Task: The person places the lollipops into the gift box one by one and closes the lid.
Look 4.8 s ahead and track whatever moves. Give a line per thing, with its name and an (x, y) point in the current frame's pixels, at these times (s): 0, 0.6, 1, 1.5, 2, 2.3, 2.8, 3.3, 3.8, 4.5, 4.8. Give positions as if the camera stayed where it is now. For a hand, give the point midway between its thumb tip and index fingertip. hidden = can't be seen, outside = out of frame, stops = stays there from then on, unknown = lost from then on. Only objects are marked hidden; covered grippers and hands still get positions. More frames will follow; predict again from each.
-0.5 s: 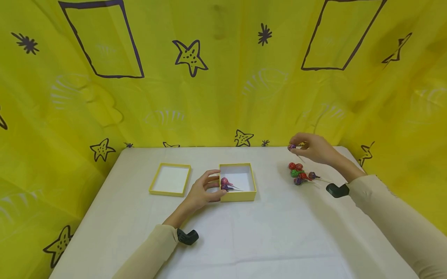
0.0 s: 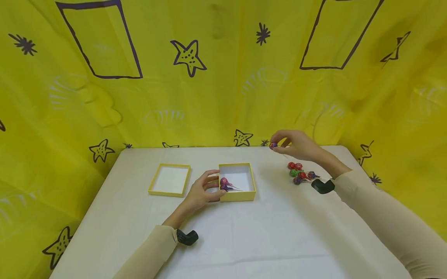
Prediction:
purple lollipop: (273, 145) (252, 148) (237, 156) (230, 166) (228, 173) (226, 174) stops
right hand: (276, 148) (255, 151) (240, 159) (232, 170) (230, 175) (228, 175) (227, 175) (226, 176) (226, 176) (237, 170) (248, 165)

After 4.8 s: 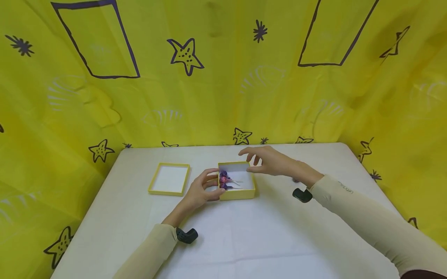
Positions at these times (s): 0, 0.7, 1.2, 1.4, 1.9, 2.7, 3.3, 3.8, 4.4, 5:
purple lollipop: (296, 178) (296, 178) (296, 178) (296, 178) (296, 178) (297, 178) (297, 177) (297, 177) (293, 170) (293, 162)
right hand: (247, 164) (270, 163) (286, 169) (292, 173) (300, 180) (300, 181) (301, 181) (299, 181) (297, 174) (296, 166)

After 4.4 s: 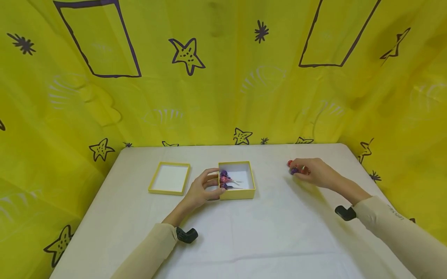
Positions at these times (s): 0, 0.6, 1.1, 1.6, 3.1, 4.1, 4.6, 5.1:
purple lollipop: (293, 170) (293, 162) (284, 150) (267, 148) (230, 168) (229, 179) stops
right hand: (297, 174) (296, 166) (287, 154) (271, 151) (233, 172) (231, 182) stops

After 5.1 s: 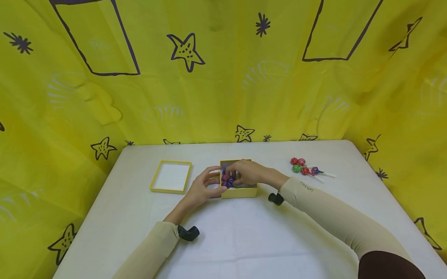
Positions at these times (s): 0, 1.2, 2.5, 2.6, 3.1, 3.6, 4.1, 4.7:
right hand: (233, 183) (236, 174) (283, 160) (286, 161) (296, 166) (299, 169) stops

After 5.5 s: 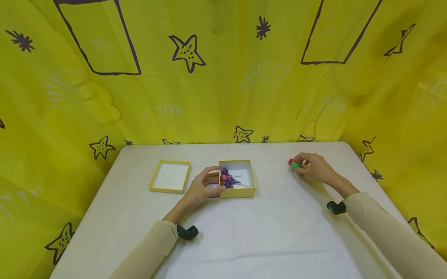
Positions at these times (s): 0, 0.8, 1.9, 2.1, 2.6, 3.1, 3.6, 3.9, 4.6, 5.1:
green lollipop: (294, 165) (277, 155) (231, 162) (230, 166) (228, 170) stops
right hand: (299, 167) (282, 157) (235, 165) (234, 168) (231, 172) (231, 173) (231, 173) (231, 172) (233, 170) (250, 165)

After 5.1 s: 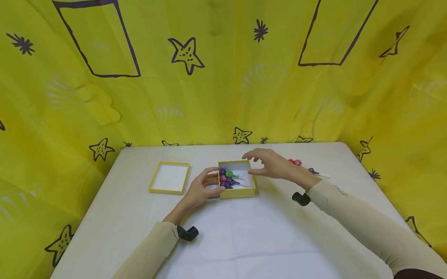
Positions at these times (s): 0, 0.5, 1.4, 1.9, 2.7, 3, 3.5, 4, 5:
purple lollipop: (311, 170) (311, 170) (311, 170) (310, 169) (311, 169) (311, 169) (312, 166) (304, 158) (269, 149)
right hand: (249, 166) (278, 163) (309, 169) (312, 173) (312, 173) (313, 173) (314, 170) (306, 163) (272, 152)

